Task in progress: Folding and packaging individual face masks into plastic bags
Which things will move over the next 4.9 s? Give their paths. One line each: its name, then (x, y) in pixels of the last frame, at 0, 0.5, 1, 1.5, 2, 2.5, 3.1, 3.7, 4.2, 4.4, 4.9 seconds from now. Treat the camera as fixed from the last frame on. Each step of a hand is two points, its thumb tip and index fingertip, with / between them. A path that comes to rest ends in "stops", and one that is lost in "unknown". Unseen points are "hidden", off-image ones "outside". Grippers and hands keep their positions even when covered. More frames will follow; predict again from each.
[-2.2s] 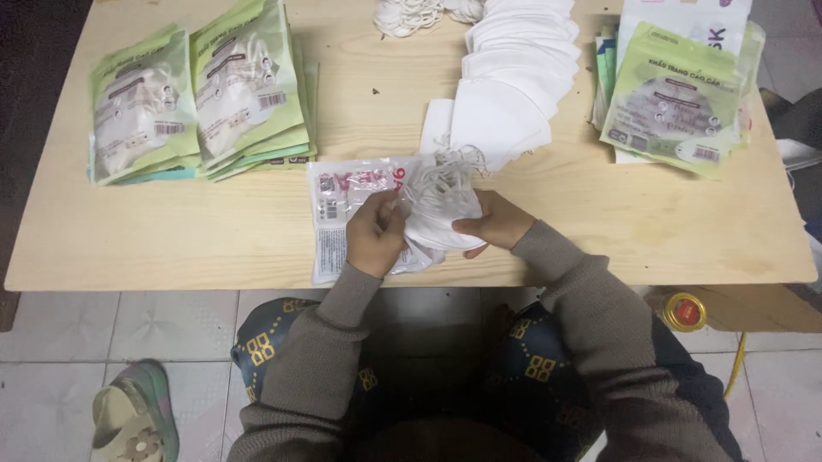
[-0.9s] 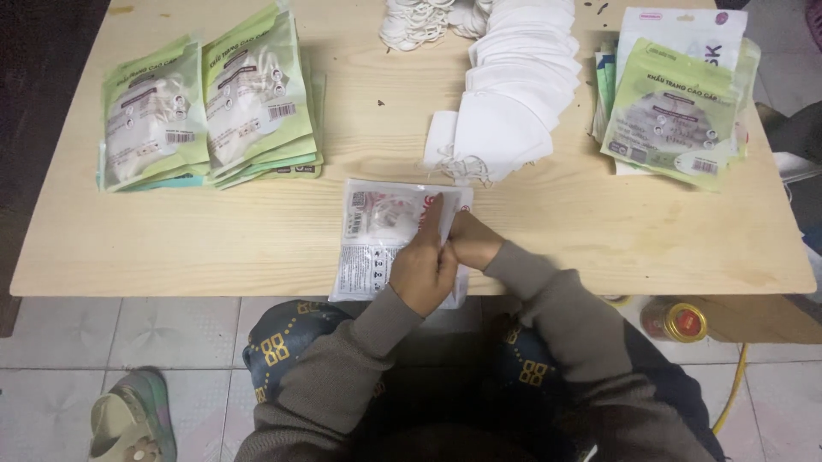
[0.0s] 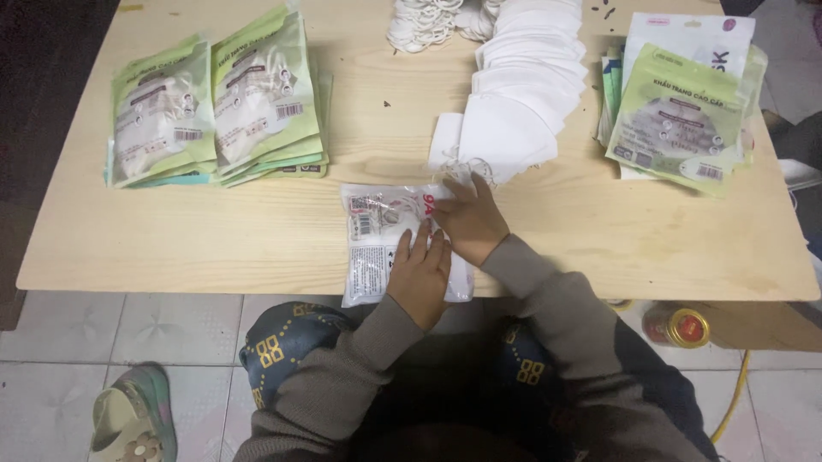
white 9A MASK plastic bag: (405, 244) (406, 248) (423, 254) (407, 246) (423, 198) (268, 250) (136, 109) (177, 78) stops
left hand: (451, 297)/(448, 242) (447, 295)/(451, 253) (379, 263)/(394, 242) (339, 218)/(368, 224) (432, 292)/(431, 262) (300, 303)/(281, 263) (150, 158)/(147, 91) (156, 182)/(145, 81) (460, 199)/(464, 158) (449, 190)/(452, 162) (429, 161)/(428, 147)
right hand: (446, 224)/(434, 215) (466, 232)/(447, 232) (462, 246)/(453, 219) (438, 250)/(434, 232) (443, 216)/(445, 195) (422, 255)/(407, 228) (425, 256)/(411, 235) (511, 178)/(508, 163) (527, 135)/(547, 99) (524, 135)/(545, 106) (547, 111)/(538, 103)

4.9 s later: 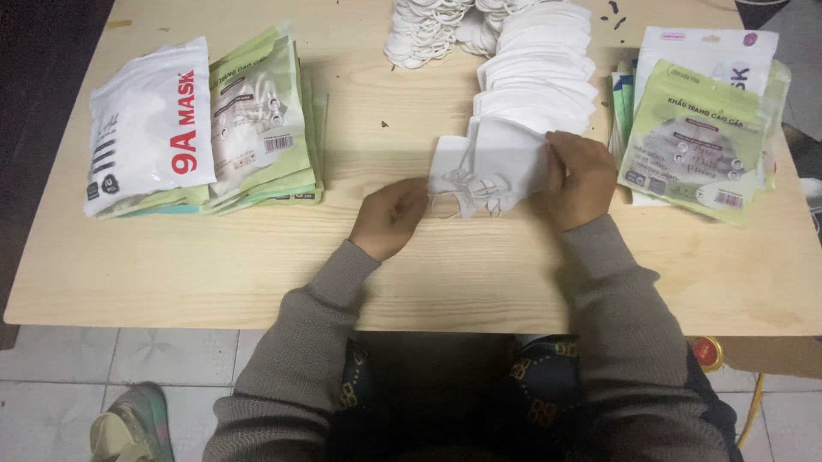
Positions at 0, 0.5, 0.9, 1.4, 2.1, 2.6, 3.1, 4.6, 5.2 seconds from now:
stack of white masks: (503, 164) (451, 222) (445, 230) (425, 211) (445, 233) (443, 226) (437, 223) (442, 226) (426, 218)
white folded mask: hidden (513, 153) (504, 162) (512, 163) (450, 230) hidden hidden hidden hidden
white folded mask: hidden hidden hidden hidden (499, 157) (499, 157) (499, 165) (445, 223) hidden
white folded mask: hidden hidden hidden hidden hidden hidden hidden (497, 155) (515, 158)
left hand: (428, 197)/(427, 179) (426, 199)/(438, 192) (423, 209)/(430, 202) (394, 193)/(411, 191) (418, 200)/(435, 197) (412, 200)/(427, 197) (405, 198)/(417, 189) (408, 197)/(422, 189) (396, 192)/(408, 184)
right hand: (555, 142)/(545, 133) (494, 190)/(494, 178) (530, 169)/(550, 143) (546, 158)/(557, 147) (462, 210)/(464, 199) (513, 167)/(533, 140) (532, 157)/(538, 150) (510, 174)/(537, 132) (541, 153)/(549, 148)

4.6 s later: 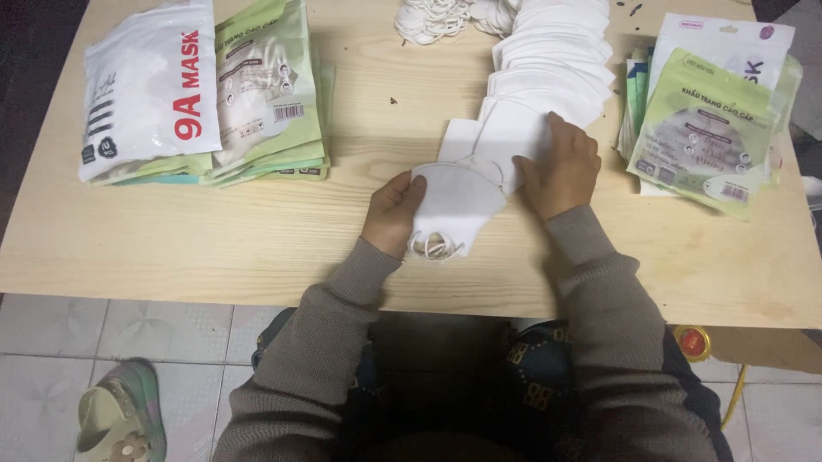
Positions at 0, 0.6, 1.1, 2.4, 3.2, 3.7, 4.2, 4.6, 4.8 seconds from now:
stack of white masks: (453, 208) (438, 199) (453, 207) (447, 197) (452, 208) (447, 210) (445, 208) (450, 203) (451, 203)
white folded mask: (511, 139) (533, 142) (460, 203) hidden hidden hidden hidden hidden hidden
white folded mask: hidden hidden hidden (523, 130) (523, 130) (524, 133) (537, 133) (466, 196) (457, 199)
left hand: (421, 176)/(434, 169) (409, 171)/(420, 164) (419, 174)/(432, 164) (403, 167)/(412, 159) (425, 177)/(431, 163) (423, 181)/(431, 172) (419, 180)/(428, 171) (415, 170)/(423, 164) (421, 171)/(428, 166)
right hand: (523, 159)/(554, 117) (560, 138)/(568, 132) (471, 191)/(477, 185) (491, 162)/(490, 155) (545, 151)/(572, 115) (542, 146)/(561, 129) (584, 123)/(580, 117) (497, 173)/(494, 171) (479, 179)/(476, 175)

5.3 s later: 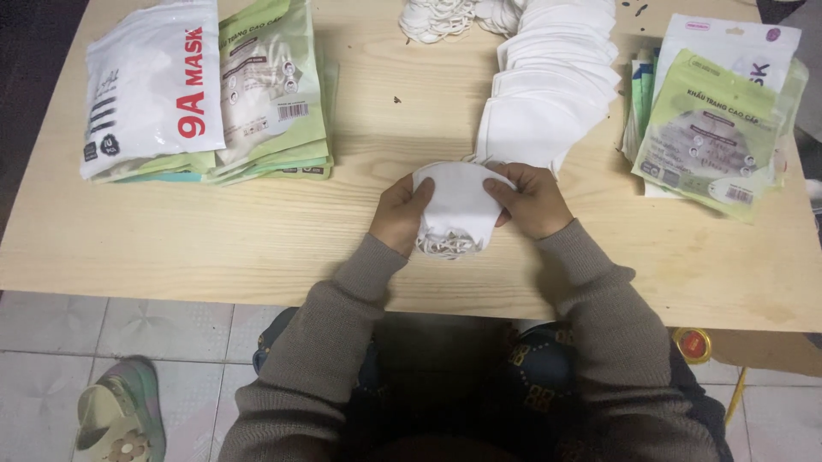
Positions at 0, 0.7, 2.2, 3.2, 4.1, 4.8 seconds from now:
white folded mask: (520, 132) (519, 135) (503, 176) (461, 207) hidden hidden
white folded mask: hidden hidden hidden (502, 142) (466, 201) hidden
left hand: (432, 176)/(438, 171) (424, 184)/(430, 152) (420, 167)/(436, 173) stops
right hand: (483, 182)/(480, 178) (540, 151)/(556, 134) (525, 157)/(527, 156) (531, 149)/(546, 129) (492, 180)/(495, 176) (567, 137)/(570, 135)

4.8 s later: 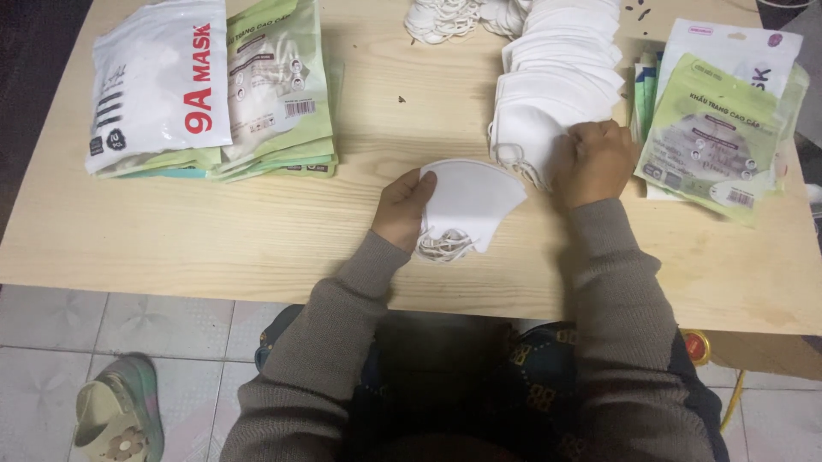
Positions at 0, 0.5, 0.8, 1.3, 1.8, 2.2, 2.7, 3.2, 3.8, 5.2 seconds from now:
white folded mask: (532, 136) (528, 155) (480, 195) hidden hidden hidden hidden hidden hidden hidden
white folded mask: hidden hidden hidden (532, 126) (532, 126) (530, 131) (530, 138) (547, 145) (478, 202) hidden
right hand: (571, 139)/(574, 137) (566, 148)/(572, 143) (516, 175)/(521, 171) (557, 143)/(571, 122) (549, 151)/(575, 113) (543, 155)/(561, 135) (544, 153)/(565, 140) (578, 126)/(592, 117) (492, 183)/(497, 171) (560, 139)/(590, 99)

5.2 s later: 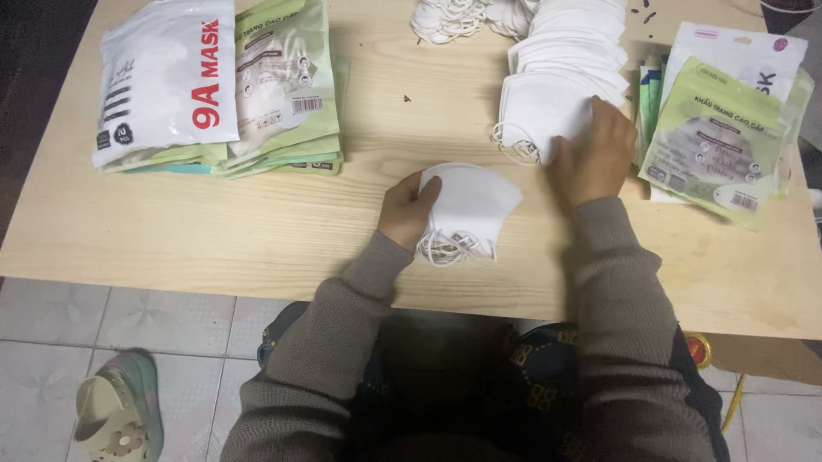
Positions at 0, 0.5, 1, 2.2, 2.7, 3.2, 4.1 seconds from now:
white folded mask: (542, 113) (537, 121) (524, 133) (472, 207) hidden hidden hidden
white folded mask: hidden hidden hidden (538, 112) (549, 126) (479, 192) hidden
right hand: (562, 140)/(593, 100) (552, 142)/(574, 115) (542, 156)/(565, 127) (551, 143)/(584, 91) (587, 119)/(593, 118) (512, 173)/(513, 169) (585, 118)/(589, 117)

